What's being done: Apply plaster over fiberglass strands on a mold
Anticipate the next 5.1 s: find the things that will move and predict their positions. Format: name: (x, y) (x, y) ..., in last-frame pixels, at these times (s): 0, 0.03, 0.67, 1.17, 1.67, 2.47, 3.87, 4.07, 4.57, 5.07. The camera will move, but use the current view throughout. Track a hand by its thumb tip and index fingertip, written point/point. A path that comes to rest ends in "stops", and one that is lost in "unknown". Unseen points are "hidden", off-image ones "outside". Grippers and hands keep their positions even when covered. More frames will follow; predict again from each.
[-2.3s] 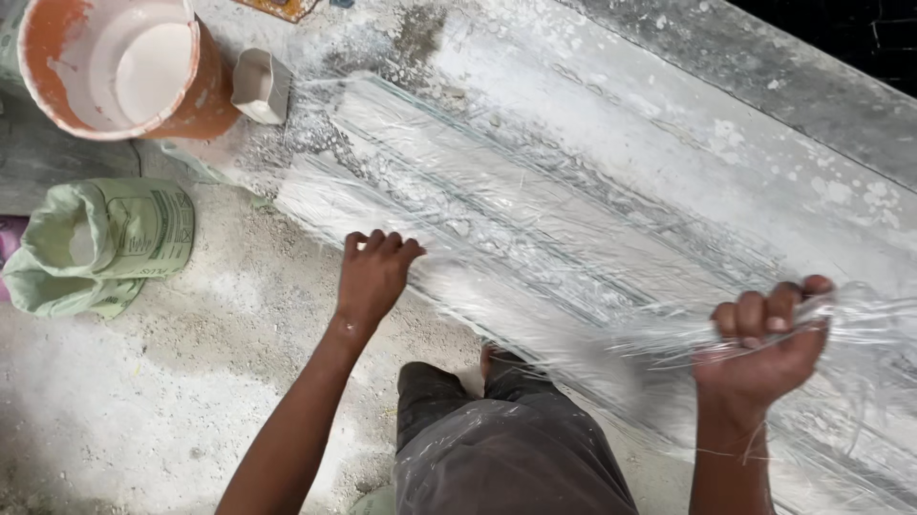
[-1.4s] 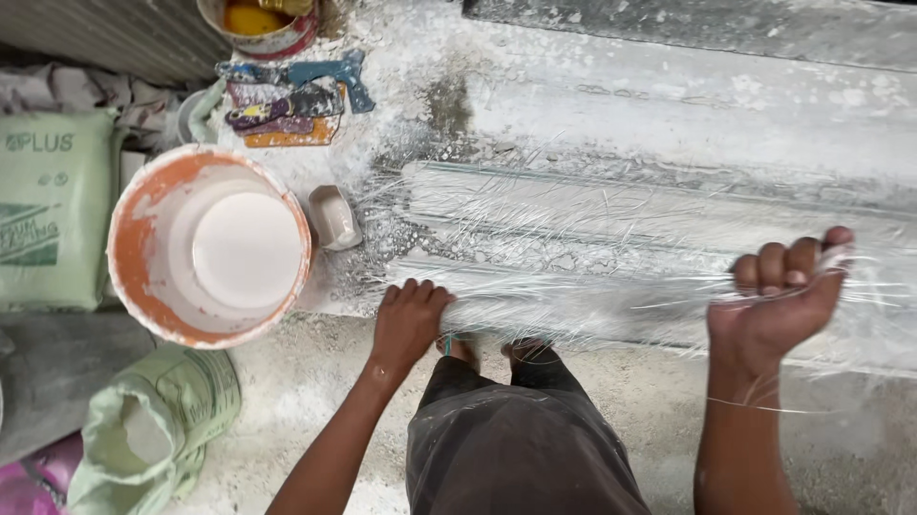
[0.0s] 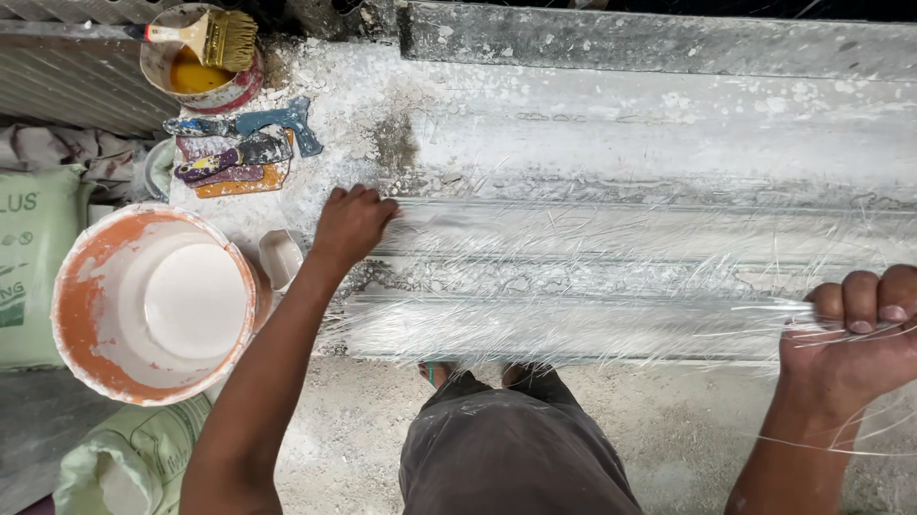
bundle of white fiberglass strands: (845, 326) (848, 328) (834, 258) (754, 215) (595, 299) (335, 436) hidden hidden hidden hidden
left hand: (398, 214)/(396, 209) (390, 216)/(388, 213) (468, 188)/(481, 170) (640, 264)/(647, 238) (581, 234)/(555, 208) outside/(280, 478) outside outside (123, 501)/(121, 474) (264, 427)/(278, 393)
right hand: outside/(900, 326) outside/(898, 324) (864, 215)/(863, 206) (786, 174)/(780, 159) unknown

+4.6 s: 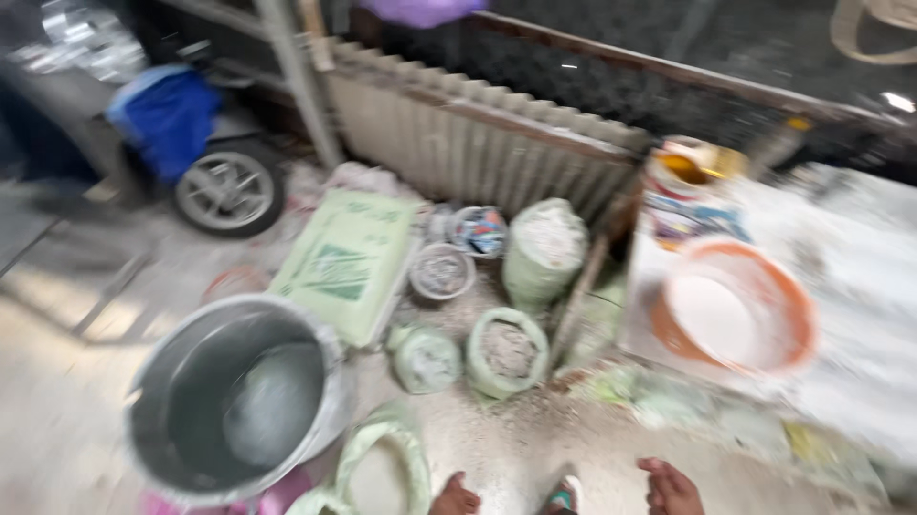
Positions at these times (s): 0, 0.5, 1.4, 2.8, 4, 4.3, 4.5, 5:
small white plastic scoop: hidden hidden (750, 300) outside outside (853, 262) (783, 270) (734, 304)
left hand: (475, 479)/(466, 452) (733, 439)/(717, 416) (721, 315)/(705, 314) outside (860, 294)/(861, 264) (788, 282)/(762, 264) (735, 275)/(705, 266) (703, 312)/(698, 284)
right hand: (657, 463)/(639, 473) outside outside outside (866, 310)/(859, 316) (889, 322)/(886, 301) outside outside

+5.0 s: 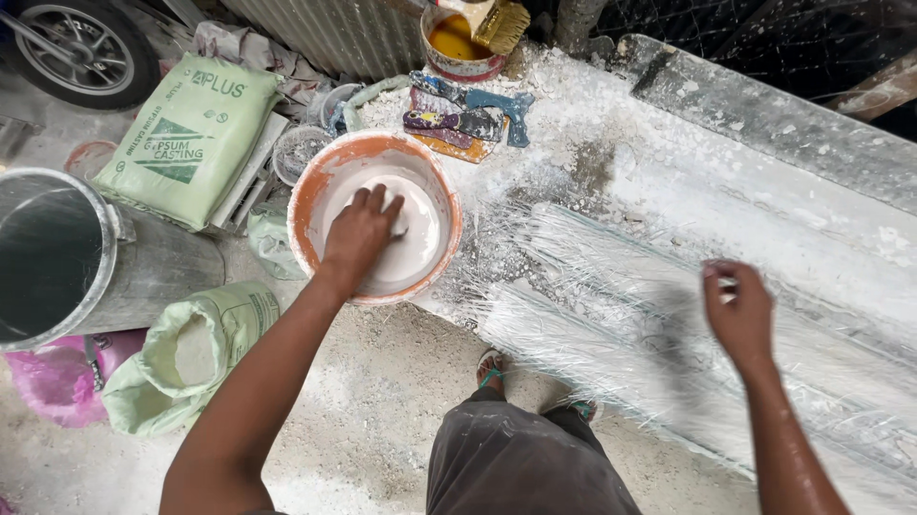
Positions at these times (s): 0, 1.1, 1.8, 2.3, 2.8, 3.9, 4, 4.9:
small white plastic scoop: (387, 222) (462, 174) (541, 213) (588, 230) (800, 310) outside outside outside
left hand: (397, 228)/(396, 194) (432, 186)/(429, 162) (527, 210)/(522, 195) (576, 227)/(575, 204) (783, 310)/(788, 286) outside outside outside
right hand: (710, 270)/(709, 265) (717, 355)/(715, 349) (735, 399)/(733, 393) (768, 407)/(764, 397) outside outside outside outside

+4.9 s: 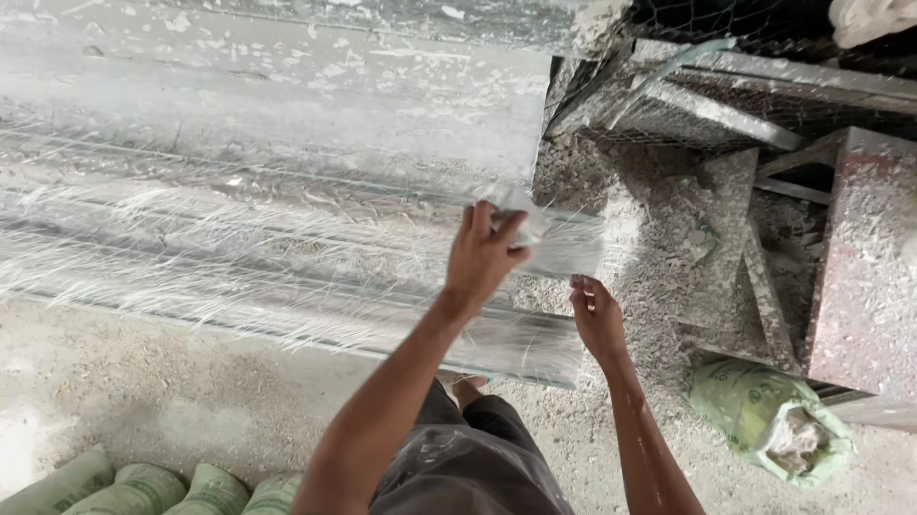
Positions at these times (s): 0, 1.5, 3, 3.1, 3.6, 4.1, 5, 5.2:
small white plastic scoop: (513, 226) outside outside outside outside outside outside outside
left hand: (524, 242)/(524, 216) outside outside outside outside outside outside outside
right hand: (578, 287)/(574, 276) (171, 273)/(170, 261) outside outside outside outside outside outside

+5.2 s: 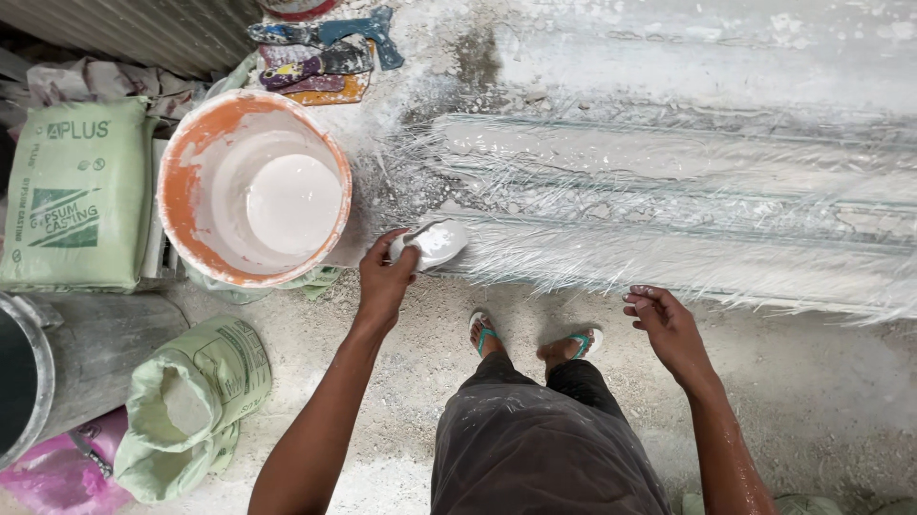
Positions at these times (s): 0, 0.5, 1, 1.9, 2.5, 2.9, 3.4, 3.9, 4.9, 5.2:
small white plastic scoop: (433, 243) (445, 237) (625, 254) outside outside outside outside outside outside (896, 229)
left hand: (418, 249)/(411, 232) (426, 246)/(414, 221) (584, 255)/(577, 228) outside outside outside outside outside outside (833, 227)/(839, 202)
right hand: (640, 303)/(634, 290) (672, 318)/(665, 305) (815, 357)/(802, 345) outside outside outside outside outside outside outside

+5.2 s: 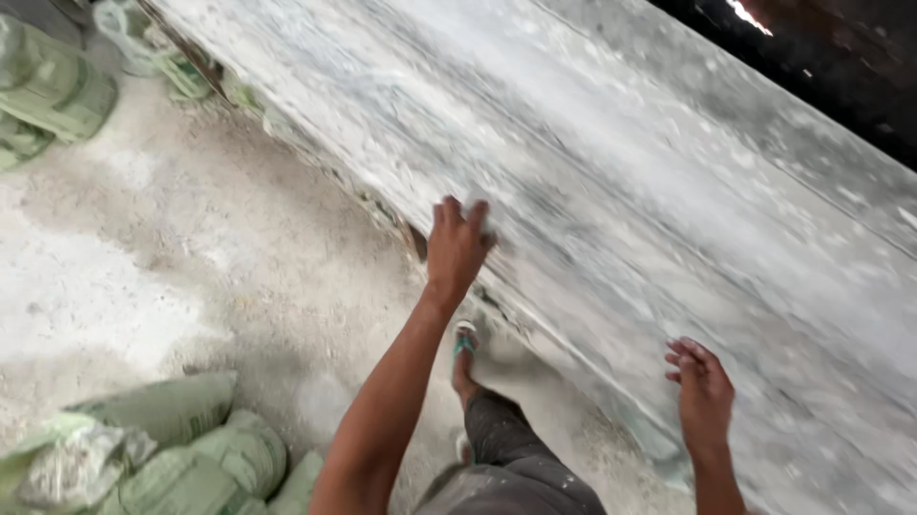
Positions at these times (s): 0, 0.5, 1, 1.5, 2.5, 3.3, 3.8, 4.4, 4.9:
small white plastic scoop: (477, 223) (306, 62) outside outside outside hidden hidden hidden hidden
left hand: (493, 245)/(490, 214) (313, 103)/(305, 69) outside outside outside (501, 214)/(496, 195) (693, 398)/(685, 367) outside outside
right hand: (682, 356)/(678, 340) (479, 143)/(475, 134) (316, 5)/(316, 7) outside (280, 14)/outside (547, 213)/(538, 181) (742, 365)/(728, 325) outside outside

